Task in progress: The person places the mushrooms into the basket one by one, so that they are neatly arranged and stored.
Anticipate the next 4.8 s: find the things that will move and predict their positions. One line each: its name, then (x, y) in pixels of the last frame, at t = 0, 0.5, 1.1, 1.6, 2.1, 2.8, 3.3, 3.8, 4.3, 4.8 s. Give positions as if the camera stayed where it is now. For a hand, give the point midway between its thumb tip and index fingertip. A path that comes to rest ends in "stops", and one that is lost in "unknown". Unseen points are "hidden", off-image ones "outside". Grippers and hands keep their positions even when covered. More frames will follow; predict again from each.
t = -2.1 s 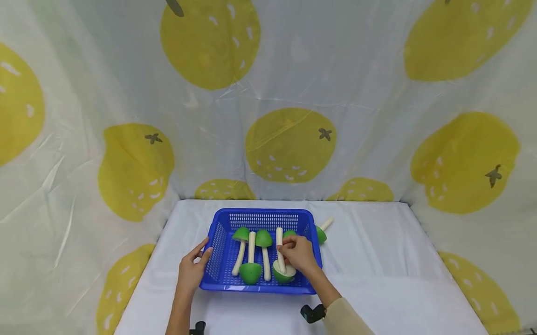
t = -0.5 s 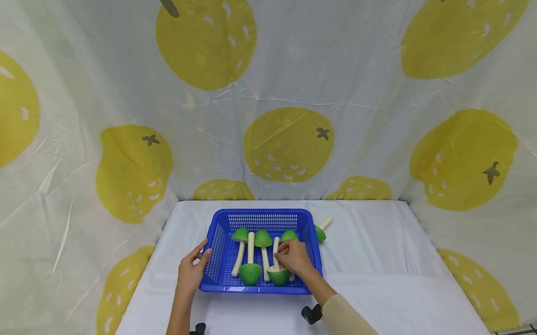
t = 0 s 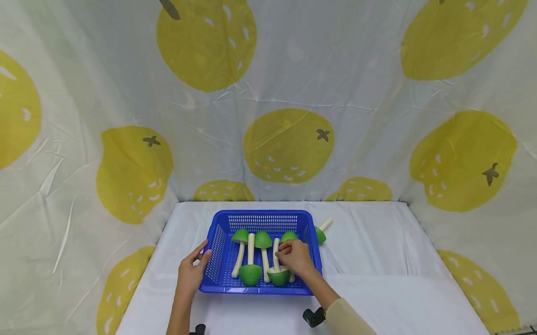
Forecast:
green-capped toy mushroom: (321, 231) (321, 231) (321, 231) (321, 231) (321, 231) (321, 231) (323, 232) (324, 232) (331, 232) (334, 228)
right hand: (283, 252) (291, 242) (317, 227) (328, 225) (334, 225) (331, 227) (331, 229) (334, 229) (341, 227) (343, 221)

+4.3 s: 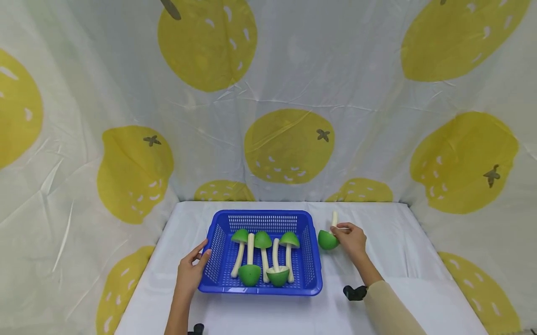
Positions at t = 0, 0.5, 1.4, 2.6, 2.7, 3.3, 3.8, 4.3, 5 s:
green-capped toy mushroom: (331, 233) (334, 229) (313, 224) (273, 234) (270, 235) (249, 242) (236, 250) (231, 256) (227, 260)
right hand: (341, 228) (343, 222) (321, 216) (279, 223) (276, 225) (255, 232) (241, 241) (237, 247) (233, 253)

